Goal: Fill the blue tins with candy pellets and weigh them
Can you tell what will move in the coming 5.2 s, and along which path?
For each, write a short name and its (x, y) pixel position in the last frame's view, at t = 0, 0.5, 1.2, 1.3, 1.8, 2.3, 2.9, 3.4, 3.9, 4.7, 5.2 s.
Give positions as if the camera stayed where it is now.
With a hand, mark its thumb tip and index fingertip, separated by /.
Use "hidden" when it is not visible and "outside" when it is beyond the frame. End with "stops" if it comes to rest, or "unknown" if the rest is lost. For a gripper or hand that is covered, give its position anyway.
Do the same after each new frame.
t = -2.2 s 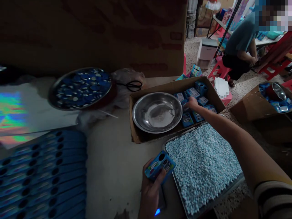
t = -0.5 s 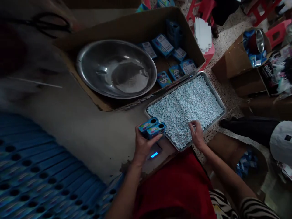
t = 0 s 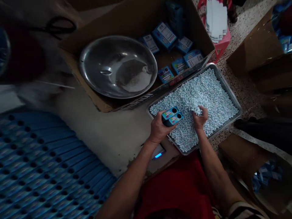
blue candy tin: (173, 120) (176, 124) (178, 123) (176, 124) (173, 123) (179, 126) (174, 123) (180, 123) (177, 120) (175, 128) (176, 125)
blue candy tin: (170, 114) (174, 117) (176, 116) (174, 116) (171, 116) (177, 119) (171, 116) (178, 116) (175, 113) (172, 122) (173, 119)
handful of pale blue candy pellets: (197, 111) (191, 116) (188, 113) (188, 113) (187, 111) (190, 107) (194, 102) (192, 116) (190, 118) (187, 122) (189, 118)
left hand: (177, 123)/(166, 112) (180, 127)/(172, 114) (178, 126)/(175, 112) (177, 126)/(173, 113) (172, 127)/(169, 114) (179, 127)/(177, 114) (174, 125)/(168, 113) (181, 123)/(179, 112) (180, 123)/(173, 110) (174, 130)/(171, 119) (178, 127)/(171, 115)
right hand: (192, 110)/(197, 107) (201, 106)/(191, 114) (202, 105)/(199, 100) (194, 101)/(199, 94) (189, 102)/(187, 106) (199, 117)/(191, 108) (188, 103)/(191, 99) (210, 108)/(196, 111) (199, 113)/(208, 104) (193, 115)/(186, 121) (205, 115)/(192, 111)

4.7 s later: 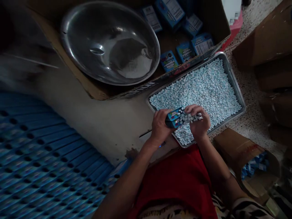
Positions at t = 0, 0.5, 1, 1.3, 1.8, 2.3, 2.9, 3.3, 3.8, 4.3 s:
blue candy tin: (177, 122) (178, 119) (173, 119) (174, 119) (183, 124) (179, 119) (174, 121) (169, 125) (151, 137) (142, 151)
blue candy tin: (174, 115) (176, 112) (168, 111) (171, 112) (181, 117) (175, 111) (171, 112) (167, 115) (147, 128) (136, 144)
handful of pale blue candy pellets: (193, 117) (195, 113) (196, 110) (197, 108) (197, 107) (209, 106) hidden hidden hidden hidden
left hand: (176, 123)/(173, 112) (180, 121)/(174, 108) (176, 121)/(165, 106) (177, 121)/(169, 107) (183, 124)/(180, 111) (184, 123)/(175, 107) (178, 125)/(168, 108) (174, 130)/(166, 111) (156, 143)/(143, 125) (148, 155)/(132, 142)
right hand: (200, 111)/(192, 116) (214, 111)/(198, 106) (181, 111)/(183, 104) (197, 101)/(196, 102) (221, 95)/(203, 101) (224, 97)/(218, 100) (194, 108)/(194, 105) (194, 115)/(192, 108) (182, 111)/(184, 100) (160, 122)/(160, 117)

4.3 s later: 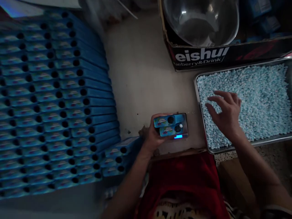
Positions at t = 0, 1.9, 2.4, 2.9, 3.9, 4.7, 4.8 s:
blue candy tin: (171, 130) (176, 134) (176, 134) (176, 134) (176, 134) (165, 134) (136, 136)
blue candy tin: (166, 120) (174, 95) stops
left hand: (177, 138)/(166, 116) (120, 132)/(115, 140) unknown

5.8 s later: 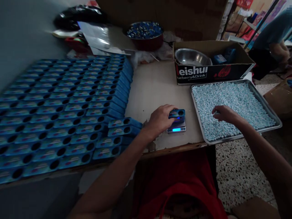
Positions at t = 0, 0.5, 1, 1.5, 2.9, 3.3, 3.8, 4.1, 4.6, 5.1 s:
left hand: (173, 118)/(178, 110) (154, 115)/(151, 109) (131, 114)/(134, 107) (160, 121)/(155, 108) (163, 119)/(152, 108) (167, 119)/(163, 107) (165, 120)/(161, 109) stops
right hand: (215, 116)/(212, 116) (188, 115)/(191, 110) (181, 111)/(186, 106) (182, 113)/(181, 111) (216, 120)/(215, 119) (211, 121)/(216, 120) (182, 111)/(186, 112) (177, 110)/(178, 111) (178, 112)/(175, 109) (207, 105)/(208, 103)

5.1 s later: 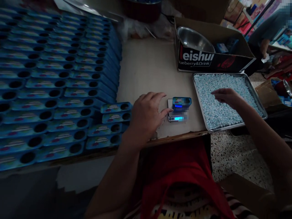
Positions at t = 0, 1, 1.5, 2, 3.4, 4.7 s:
pair of blue candy tins: hidden hidden hidden hidden (225, 48) (194, 93)
left hand: (169, 107)/(167, 95) (185, 106)/(188, 97) unknown
right hand: (212, 95)/(212, 94) (210, 107)/(208, 104) (214, 112)/(212, 109) (216, 116)/(216, 116) (228, 47)/(230, 47) (210, 82)/(207, 85)

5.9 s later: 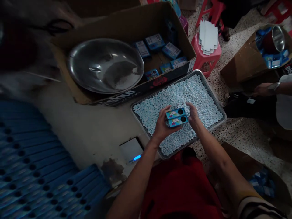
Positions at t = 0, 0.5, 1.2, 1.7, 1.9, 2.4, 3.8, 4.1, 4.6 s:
pair of blue candy tins: hidden (169, 117) (167, 116) (158, 118) (156, 120) (159, 123) (158, 124) (158, 123) (163, 125)
handful of pale blue candy pellets: (186, 109) (182, 109) hidden hidden hidden (175, 115) hidden (176, 106) (164, 114)
right hand: (186, 99)/(182, 104) (190, 97)/(184, 101) (183, 105)/(172, 114) (164, 93)/(166, 89) (162, 100)/(164, 94) (173, 105)/(173, 110) (173, 119)/(172, 109) (171, 101)/(174, 102) (171, 107)/(162, 111)

